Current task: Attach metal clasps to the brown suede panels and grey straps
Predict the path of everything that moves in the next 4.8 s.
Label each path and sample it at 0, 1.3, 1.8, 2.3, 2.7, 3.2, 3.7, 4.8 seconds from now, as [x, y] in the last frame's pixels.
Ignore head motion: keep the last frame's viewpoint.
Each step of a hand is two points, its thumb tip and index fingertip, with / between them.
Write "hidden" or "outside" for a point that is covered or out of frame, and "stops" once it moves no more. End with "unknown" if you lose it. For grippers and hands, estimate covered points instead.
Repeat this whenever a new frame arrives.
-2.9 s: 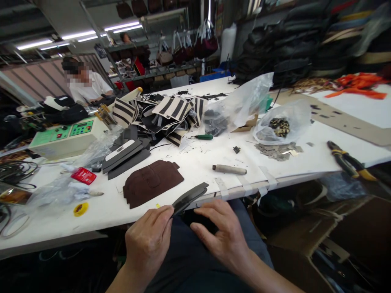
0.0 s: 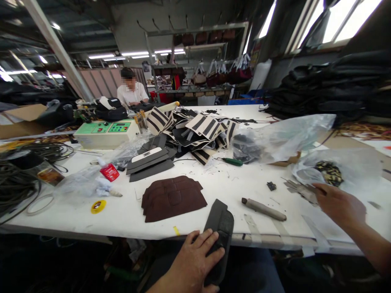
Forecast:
small metal backing plate: [310, 189] [219, 235] stops
left hand: [219, 290]/[224, 250] [212, 279]/[222, 245] [211, 278]/[219, 237] [212, 276]/[221, 240] [212, 275]/[222, 241] [210, 273]/[221, 243] [210, 274]/[222, 243] [213, 269]/[220, 243]
right hand: [315, 188]/[310, 186] [223, 238]/[222, 237] [223, 237]/[222, 236] [225, 238]/[221, 235] [226, 238]/[222, 236] [226, 240]/[222, 239] [227, 239]/[225, 239] [229, 243]/[224, 234]

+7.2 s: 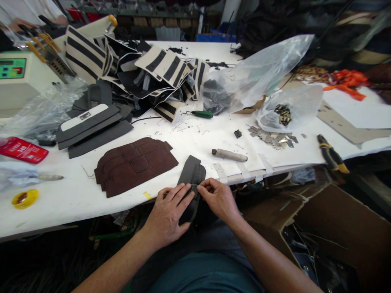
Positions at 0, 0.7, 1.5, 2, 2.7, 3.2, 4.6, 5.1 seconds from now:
grey-backed leather panel: [190, 189] [191, 188] [189, 186] [189, 187] [189, 187] [192, 191] [203, 200] [202, 204]
tape-wrapped metal rod tool: [230, 155] [229, 154] [211, 176] [207, 180] [204, 185] [214, 202] [217, 173] [213, 181]
left hand: [188, 217]/[195, 193] [193, 220]/[196, 193] [192, 219]/[196, 192] [191, 220]/[195, 192] [190, 218]/[193, 192] [197, 221]/[196, 194] [198, 193]/[198, 203] [198, 194]/[198, 203]
right hand: [199, 186]/[200, 190] [221, 157]/[222, 149] [209, 159]/[212, 174] [200, 166]/[205, 180] [192, 183]/[197, 194] [199, 203]/[206, 207] [220, 151]/[221, 167] [208, 166]/[215, 185]

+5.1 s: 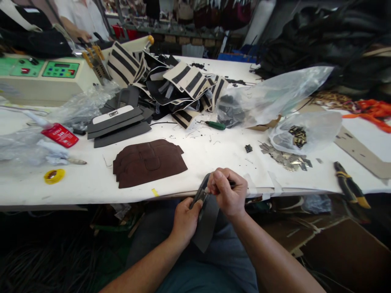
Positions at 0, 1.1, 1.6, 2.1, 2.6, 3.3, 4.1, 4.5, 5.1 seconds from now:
grey-backed leather panel: [205, 208] [185, 195] [136, 132] [119, 127] stops
brown suede panel with grey back: [150, 160] [150, 160] [150, 160] [161, 160] [160, 172] [186, 178] [187, 168] stops
tape-wrapped metal rod tool: [220, 186] [241, 169] stops
small metal backing plate: [202, 198] [183, 188] [137, 121] hidden hidden hidden hidden hidden hidden
gold metal clasp: [248, 148] [248, 148] [248, 148] [248, 148] [248, 148] [249, 146] [190, 188] [189, 189] [193, 193]
left hand: [203, 198]/[201, 207] [181, 192]/[179, 199] [133, 122]/[128, 128] [154, 158]/[150, 146] [163, 169]/[162, 168] [182, 174]/[190, 163] [189, 191]/[190, 185] [188, 186]/[187, 188] [195, 193]/[190, 197]
right hand: [219, 171]/[222, 190] [223, 162]/[226, 154] [234, 162]/[228, 160] [230, 164]/[228, 161] [259, 158]/[257, 153] [252, 148]/[252, 145] [190, 194]/[195, 195] [202, 199]/[197, 191] [209, 198]/[203, 200]

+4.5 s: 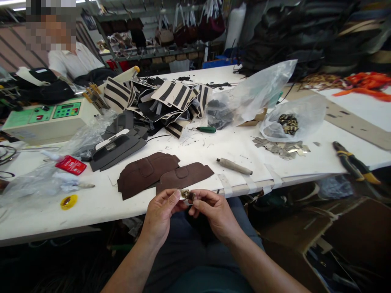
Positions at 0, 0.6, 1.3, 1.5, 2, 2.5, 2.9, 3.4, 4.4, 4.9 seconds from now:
brown suede panel with grey back: [185, 177] [185, 177] [185, 177] [185, 177] [185, 177] [185, 177] [185, 177] [185, 177] [187, 188] [194, 194]
gold metal clasp: [187, 195] [192, 199] [190, 201] [191, 203] [188, 207] [195, 195] [189, 191] [190, 187] [196, 183] [205, 188]
left hand: [180, 192]/[181, 194] [185, 196]/[184, 201] [184, 201]/[183, 198] [185, 201]/[186, 198] [186, 196]/[187, 192] [175, 184]/[174, 175] [187, 193]/[190, 184] [181, 185]/[184, 177] [184, 187]/[189, 180] [195, 196]/[206, 184]
right hand: [193, 201]/[190, 195] [199, 200]/[196, 203] [197, 215]/[193, 213] [199, 212]/[197, 207] [191, 213]/[189, 210] [196, 196]/[197, 200] [192, 191]/[194, 195] [192, 187]/[194, 190] [197, 185]/[198, 188] [207, 191]/[207, 195]

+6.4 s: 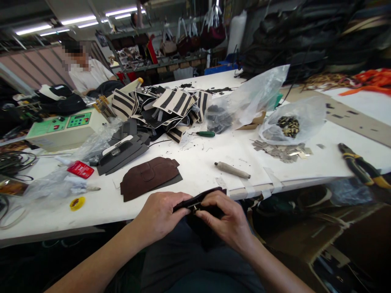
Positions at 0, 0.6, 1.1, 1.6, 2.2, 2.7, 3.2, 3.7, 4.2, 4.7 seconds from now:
brown suede panel with grey back: [192, 202] [194, 213] [195, 223] [193, 216] [185, 222] [185, 220] [185, 223] [187, 215] [182, 205] [188, 209]
gold metal clasp: [195, 208] [192, 222] [193, 229] [194, 223] hidden hidden hidden hidden hidden hidden
left hand: [187, 209]/[195, 203] [184, 214]/[194, 212] [186, 222]/[195, 222] [188, 219]/[187, 213] [182, 223]/[184, 222] [180, 222]/[180, 220] [178, 223]/[183, 225] [178, 219]/[179, 222] [183, 226]/[186, 222] [192, 240]/[198, 217]
right hand: [198, 209]/[201, 202] [198, 218]/[201, 213] [201, 221]/[203, 223] [201, 219]/[202, 215] [195, 226]/[187, 220] [194, 224]/[189, 220] [197, 225]/[188, 221] [200, 212]/[194, 198] [185, 212]/[185, 205] [199, 202]/[200, 208]

